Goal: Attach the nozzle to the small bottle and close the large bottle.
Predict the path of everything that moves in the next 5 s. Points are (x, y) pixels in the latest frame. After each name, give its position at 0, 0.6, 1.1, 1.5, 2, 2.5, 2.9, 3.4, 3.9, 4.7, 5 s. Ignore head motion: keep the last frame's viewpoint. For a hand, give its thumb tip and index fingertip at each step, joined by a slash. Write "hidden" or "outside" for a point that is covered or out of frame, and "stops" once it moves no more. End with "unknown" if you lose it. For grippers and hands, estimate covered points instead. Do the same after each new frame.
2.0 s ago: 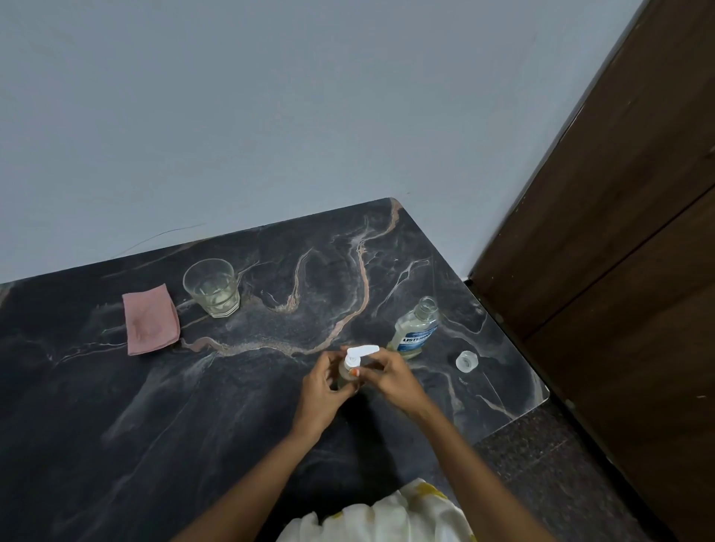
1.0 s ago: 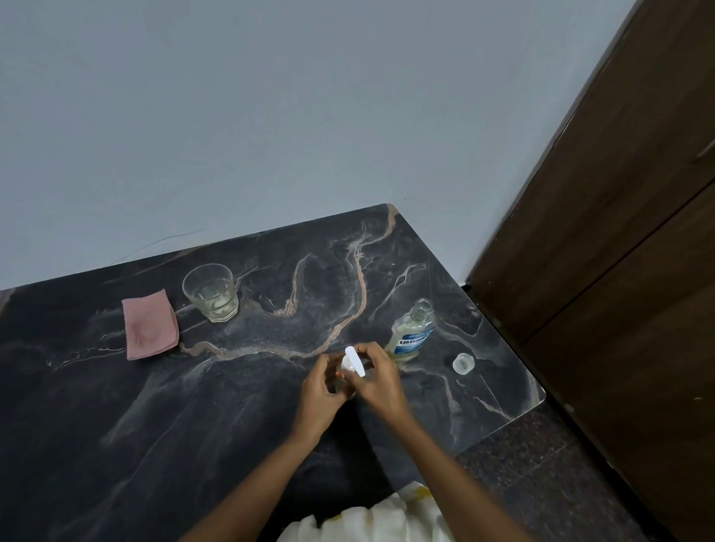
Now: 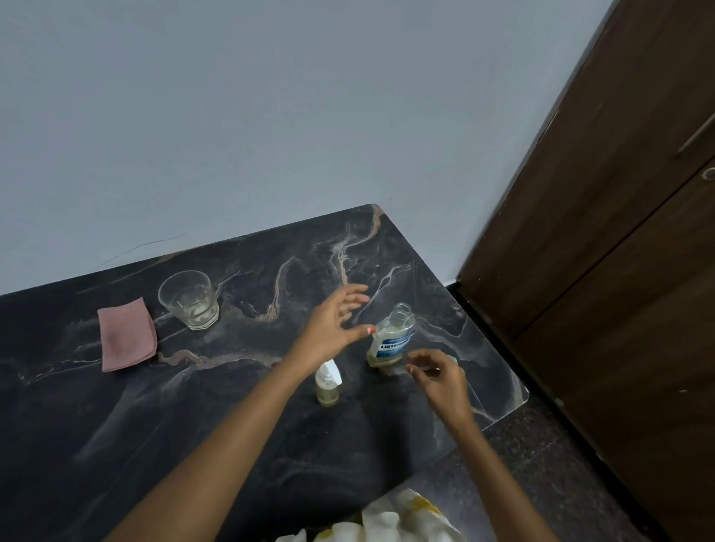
translucent white bottle cap: (445, 366) (446, 365) (439, 330) (426, 315) (404, 308) (402, 312) stops
left hand: (375, 330)/(369, 289) (395, 340)/(394, 307) (394, 340)/(392, 309) (395, 341)/(392, 309) (396, 340)/(391, 311) (396, 339)/(392, 313) (396, 339)/(392, 312) (396, 340)/(392, 315) (397, 339)/(394, 313) (391, 332)/(383, 294) (344, 326)/(331, 286)
right hand: (409, 368)/(406, 358) (439, 381)/(450, 356) (430, 340)/(435, 321) (419, 322)/(415, 295) (409, 318)/(399, 298) (397, 319)/(402, 300) (405, 318)/(383, 299) (388, 318)/(394, 294) (404, 315)/(391, 296) (386, 313)/(388, 291) (342, 297)/(343, 276)

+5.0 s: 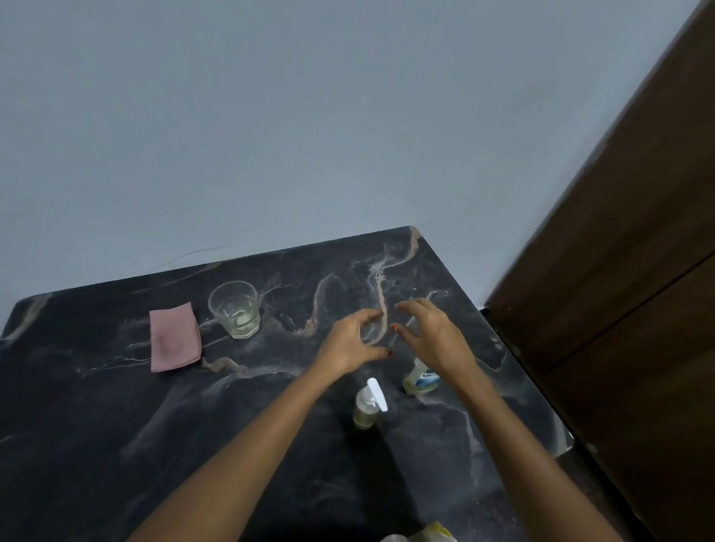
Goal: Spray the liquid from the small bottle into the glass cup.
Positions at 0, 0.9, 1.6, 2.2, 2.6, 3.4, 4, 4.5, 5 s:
clear glass cup: (236, 310) (238, 304) (242, 312) (262, 384) (287, 432) (297, 436) stops
left hand: (392, 352)/(381, 309) (248, 325)/(219, 286) (253, 328)/(236, 293) (272, 416)/(255, 355) (297, 470)/(278, 400) (306, 473)/(283, 399) stops
right hand: (394, 323)/(395, 302) (245, 326)/(251, 278) (248, 336)/(248, 286) (265, 410)/(270, 340) (287, 464)/(294, 391) (299, 471)/(308, 390) (381, 366)/(354, 344) (373, 432)/(352, 388) (361, 426)/(353, 393)

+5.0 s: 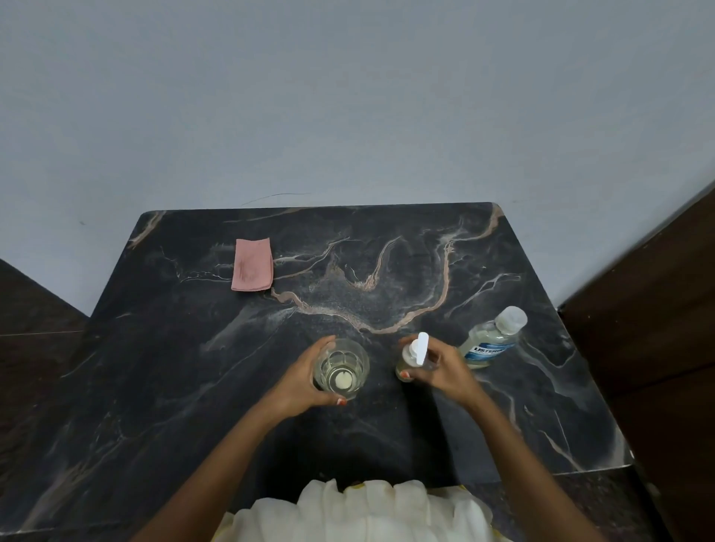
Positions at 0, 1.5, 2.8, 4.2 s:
small clear spray bottle: (410, 361) (386, 375) stops
white spray nozzle: (419, 349) (369, 354) stops
right hand: (402, 377)/(400, 345) (373, 380)/(373, 342) (373, 383)/(370, 353) (375, 378)/(374, 344)

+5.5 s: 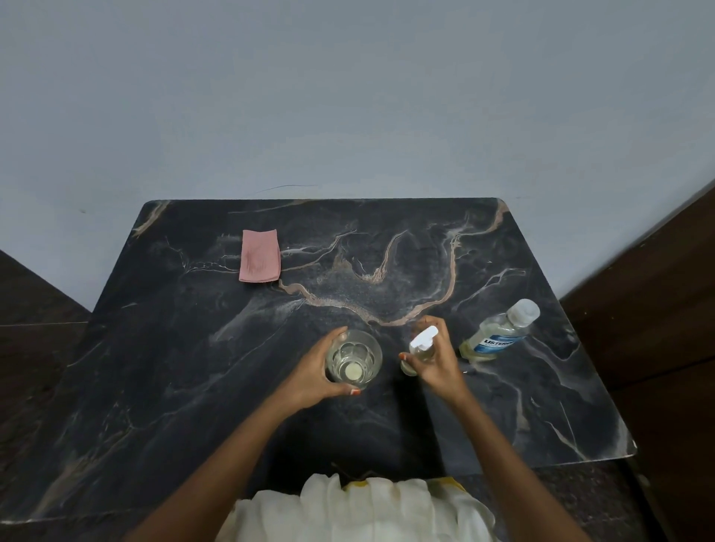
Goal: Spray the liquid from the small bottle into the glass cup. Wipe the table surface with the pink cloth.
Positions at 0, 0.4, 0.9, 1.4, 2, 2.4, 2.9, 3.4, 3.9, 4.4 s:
small clear spray bottle: (416, 358) (416, 357) (415, 356) (398, 297) (378, 242) stops
white spray nozzle: (423, 339) (426, 340) (426, 341) (412, 278) (387, 224) (382, 221) (379, 217) stops
clear glass cup: (353, 359) (354, 360) (353, 359) (338, 303) (319, 239) stops
left hand: (359, 393)/(347, 329) (360, 398)/(341, 330) (371, 390)/(345, 340) (357, 329)/(331, 289) (338, 257)/(308, 230) (333, 252)/(304, 227) (329, 257)/(302, 228) (337, 289)/(313, 257) (401, 344)/(386, 302) (482, 352)/(472, 310)
right hand: (401, 354)/(410, 333) (402, 363)/(411, 329) (397, 367)/(414, 346) (390, 308)/(402, 282) (372, 254)/(384, 231) (370, 251)/(379, 227) (375, 255)/(379, 232) (392, 276)/(396, 263) (432, 344)/(436, 332) (504, 357)/(518, 344)

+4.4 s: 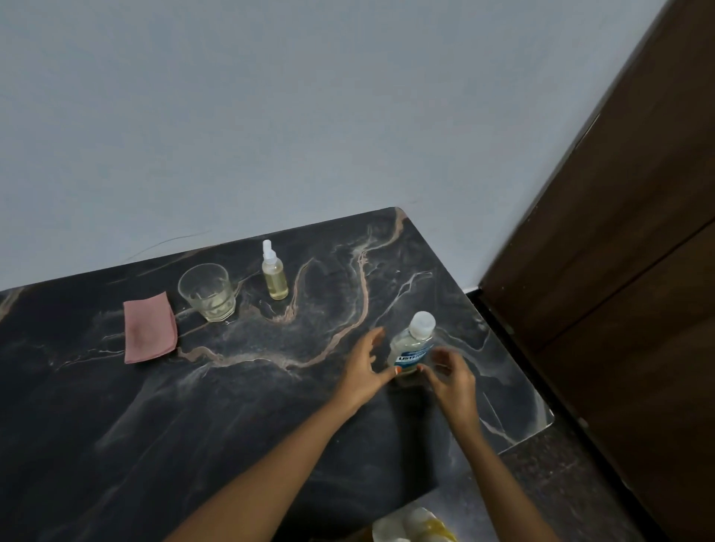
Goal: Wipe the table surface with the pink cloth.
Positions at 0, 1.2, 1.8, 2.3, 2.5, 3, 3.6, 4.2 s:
large Listerine bottle: (409, 350) (354, 282) (332, 256) stops
translucent white bottle cap: (422, 325) (356, 250) (332, 226) stops
left hand: (398, 371)/(381, 329) (349, 289)/(342, 270) (326, 260)/(320, 244) (325, 259)/(319, 239) (324, 261)/(314, 240) (315, 295)/(304, 269) (216, 352)/(207, 324) (131, 343)/(121, 318)
right hand: (420, 369)/(430, 351) (359, 288)/(366, 267) (339, 258)/(345, 242) (340, 260)/(344, 245) (343, 261)/(347, 246) (334, 290)/(339, 277) (238, 340)/(242, 324) (164, 341)/(166, 327)

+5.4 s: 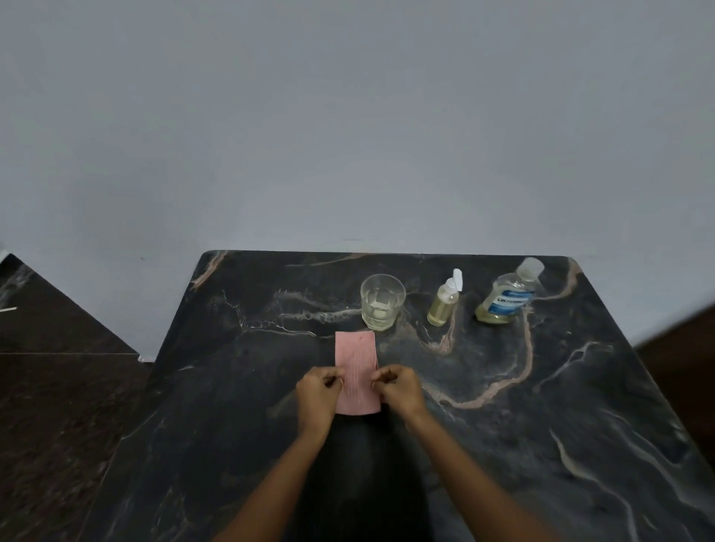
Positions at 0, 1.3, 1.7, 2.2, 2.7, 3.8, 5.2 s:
folded pink cloth: (356, 372) (498, 467) (498, 455) (427, 450) (484, 430) (531, 409) (584, 465)
left hand: (338, 381)/(340, 370) (453, 458)/(457, 445) (385, 446)/(376, 412) (375, 446)/(369, 412) (378, 448)/(369, 412) (381, 449)/(369, 412) (373, 450)/(367, 416)
right hand: (375, 385)/(370, 380) (522, 480)/(525, 470) (477, 468)/(495, 432) (413, 480)/(418, 436) (472, 449)/(477, 416) (520, 425)/(525, 396) (563, 477)/(573, 447)

